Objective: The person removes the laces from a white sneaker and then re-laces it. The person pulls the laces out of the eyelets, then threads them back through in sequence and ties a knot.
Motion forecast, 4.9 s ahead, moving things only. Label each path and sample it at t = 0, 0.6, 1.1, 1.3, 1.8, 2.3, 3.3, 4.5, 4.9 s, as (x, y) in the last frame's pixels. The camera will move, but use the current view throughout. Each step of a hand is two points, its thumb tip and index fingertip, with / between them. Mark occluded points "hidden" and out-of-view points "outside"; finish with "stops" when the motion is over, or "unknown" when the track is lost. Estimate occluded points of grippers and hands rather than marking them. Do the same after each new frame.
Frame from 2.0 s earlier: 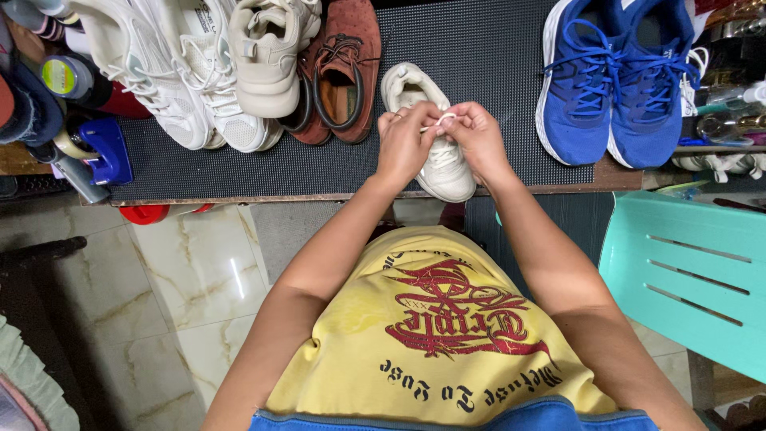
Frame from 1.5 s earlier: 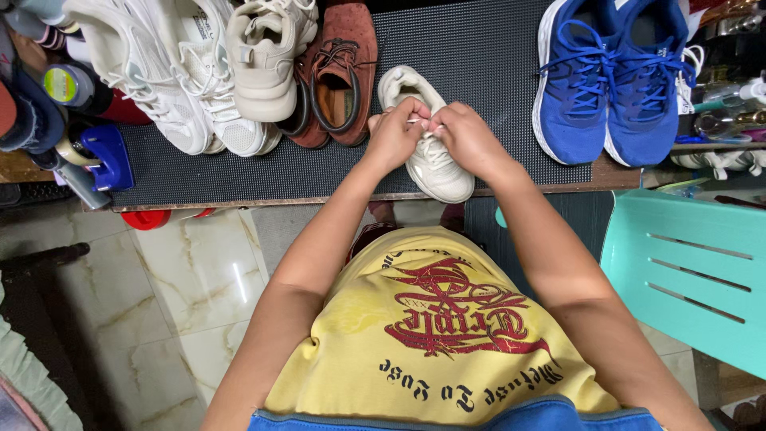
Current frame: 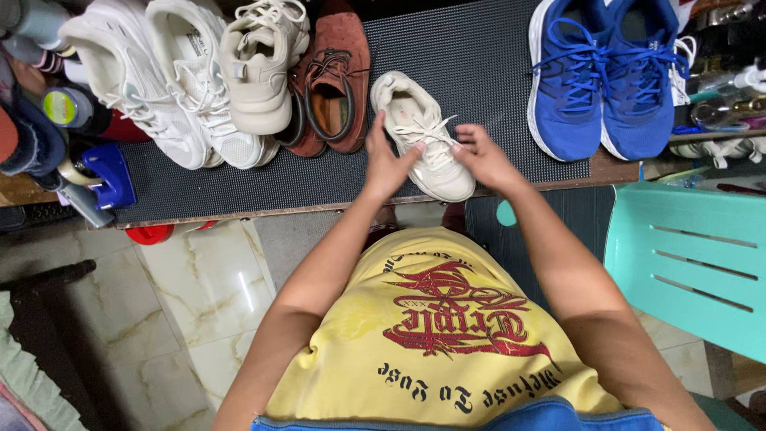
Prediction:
cream white sneaker: (424, 136) (446, 131) (449, 83) (489, 39) (470, 32) (499, 34) (682, 71) stops
cream white sneaker: (262, 66) (262, 66) (262, 66) (262, 66) (262, 66) (262, 66) (417, 93) (452, 155) (447, 156)
left hand: (422, 146)/(380, 111) (443, 144)/(461, 116) (442, 141)/(449, 101) (457, 124)/(466, 72) (463, 116)/(448, 57) (461, 129)/(453, 70) (412, 142)/(390, 96) (448, 140)/(444, 131) (436, 134)/(449, 126)
right hand: (455, 150)/(459, 131) (497, 147)/(485, 133) (487, 133)/(507, 126) (496, 101)/(526, 101) (477, 99)/(499, 86) (486, 109)/(518, 80) (408, 119)/(436, 72) (455, 215)/(461, 199) (484, 138)/(481, 115)

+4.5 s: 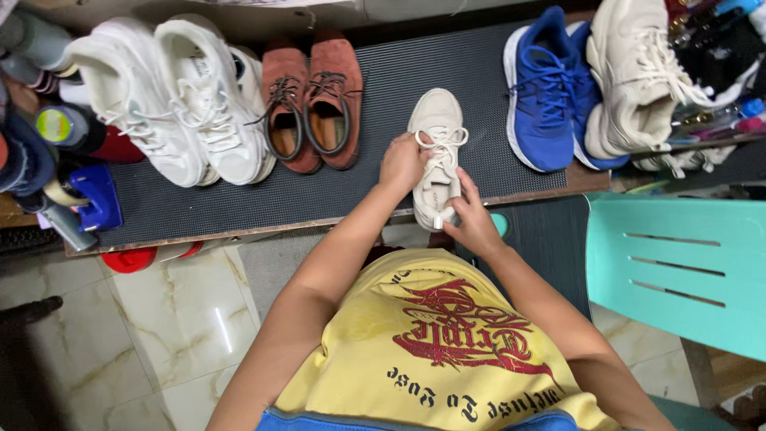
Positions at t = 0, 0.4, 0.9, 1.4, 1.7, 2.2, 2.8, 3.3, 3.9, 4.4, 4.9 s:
left hand: (431, 152)/(427, 145) (419, 148)/(431, 140) (432, 146)/(430, 144) (380, 132)/(385, 134) (350, 119)/(357, 113) (431, 152)/(426, 146) (398, 151)/(372, 145) (439, 171)/(441, 149) (424, 150)/(412, 141) (407, 144)/(423, 137) (418, 148)/(421, 143)
right hand: (442, 224)/(446, 207) (464, 149)/(459, 128) (448, 146)/(445, 139) (521, 125)/(520, 119) (561, 124)/(565, 117) (443, 155)/(447, 149) (476, 154)/(490, 139) (456, 157)/(448, 148) (434, 155)/(435, 145) (454, 139)/(455, 137) (432, 151)/(434, 146)

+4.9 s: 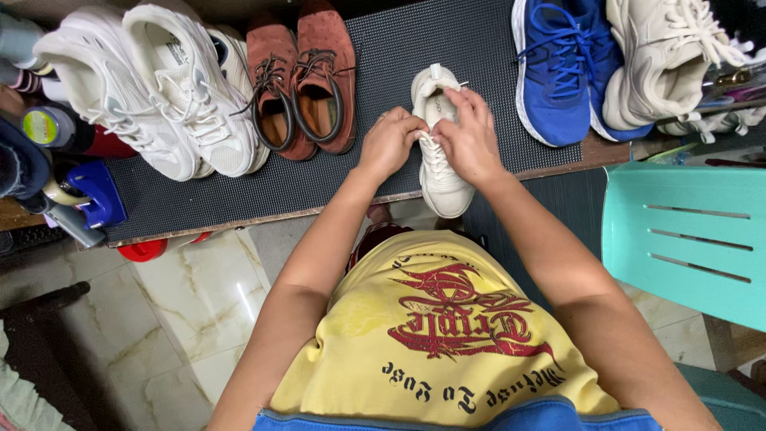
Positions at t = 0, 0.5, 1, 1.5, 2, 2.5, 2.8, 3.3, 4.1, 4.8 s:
left hand: (421, 134)/(425, 129) (419, 128)/(426, 126) (416, 131)/(420, 127) (409, 132)/(413, 129) (439, 143)/(432, 139) (423, 149)/(415, 142) (441, 136)/(438, 125) (385, 109)/(383, 112) (428, 129)/(428, 126) (407, 140)/(411, 118)
right hand: (436, 138)/(438, 132) (498, 113)/(500, 113) (429, 133)/(432, 128) (506, 106)/(511, 94) (445, 139)/(461, 131) (460, 129)/(470, 125) (450, 131)/(463, 110) (449, 137)/(453, 118) (446, 146)/(451, 117) (431, 144)/(426, 137)

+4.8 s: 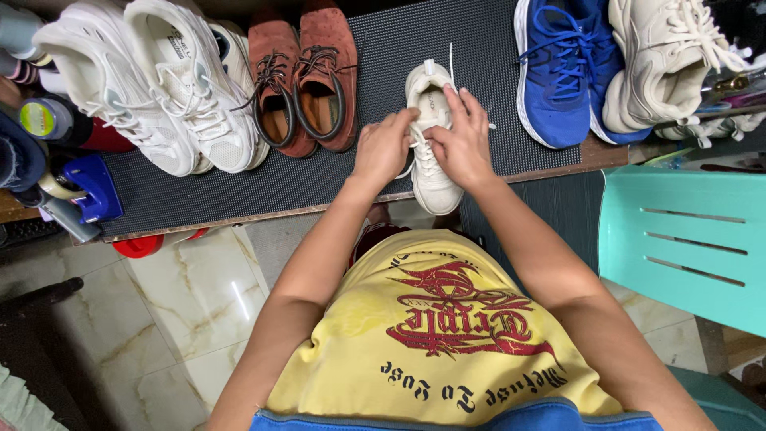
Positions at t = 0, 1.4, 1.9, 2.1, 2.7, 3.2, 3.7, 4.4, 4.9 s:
left hand: (409, 138)/(413, 116) (409, 135)/(411, 132) (408, 136)/(413, 131) (405, 137)/(412, 131) (408, 136)/(411, 131) (403, 136)/(408, 131) (429, 152)/(420, 141) (429, 141)/(444, 130) (448, 143)/(445, 141)
right hand: (433, 143)/(428, 136) (477, 130)/(479, 108) (437, 146)/(437, 137) (476, 125)/(476, 123) (429, 145)/(427, 139) (506, 126)/(509, 122) (435, 149)/(447, 136) (460, 135)/(463, 133) (461, 133)/(465, 129)

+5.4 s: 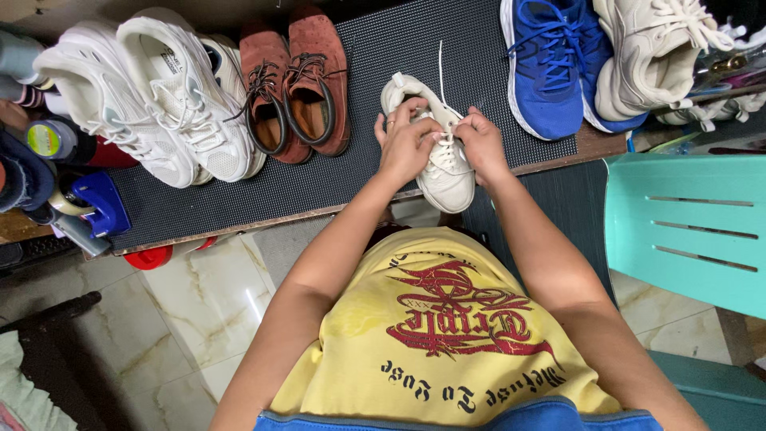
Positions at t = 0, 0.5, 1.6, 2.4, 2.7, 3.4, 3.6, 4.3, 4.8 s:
left hand: (436, 141)/(438, 137) (449, 147)/(439, 135) (446, 139)/(439, 135) (415, 151)/(403, 134) (442, 127)/(434, 121) (418, 131)/(421, 129) (407, 122)/(405, 119) (415, 151)/(403, 115) (411, 144)/(405, 126)
right hand: (457, 128)/(452, 130) (455, 128)/(454, 130) (455, 128)/(453, 131) (451, 128)/(451, 132) (452, 129)/(452, 132) (452, 127)/(452, 128) (448, 132)/(456, 123) (441, 146)/(443, 142) (438, 155)/(436, 138)

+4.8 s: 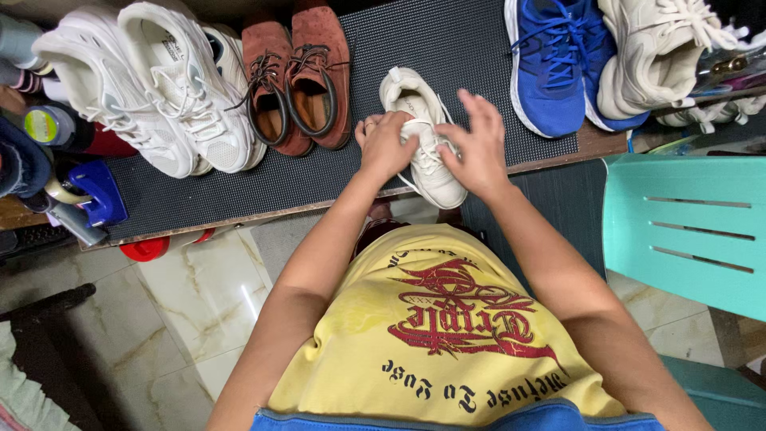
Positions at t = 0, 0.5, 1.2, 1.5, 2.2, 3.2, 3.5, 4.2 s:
cream white sneaker: (424, 139) (429, 140) (426, 141) (427, 141) (428, 141) (429, 144) (429, 141) (439, 132)
left hand: (416, 140)/(410, 122) (415, 133)/(412, 124) (415, 134)/(412, 127) (416, 133)/(414, 126) (415, 134)/(413, 128) (424, 167)/(414, 164) (430, 149)/(428, 142) (440, 139)/(433, 132)
right hand: (443, 152)/(442, 134) (459, 139)/(459, 134) (438, 139)/(438, 137) (443, 140)/(441, 139) (445, 147)/(452, 143) (447, 140)/(456, 129) (457, 131)/(463, 128) (465, 129)/(467, 122)

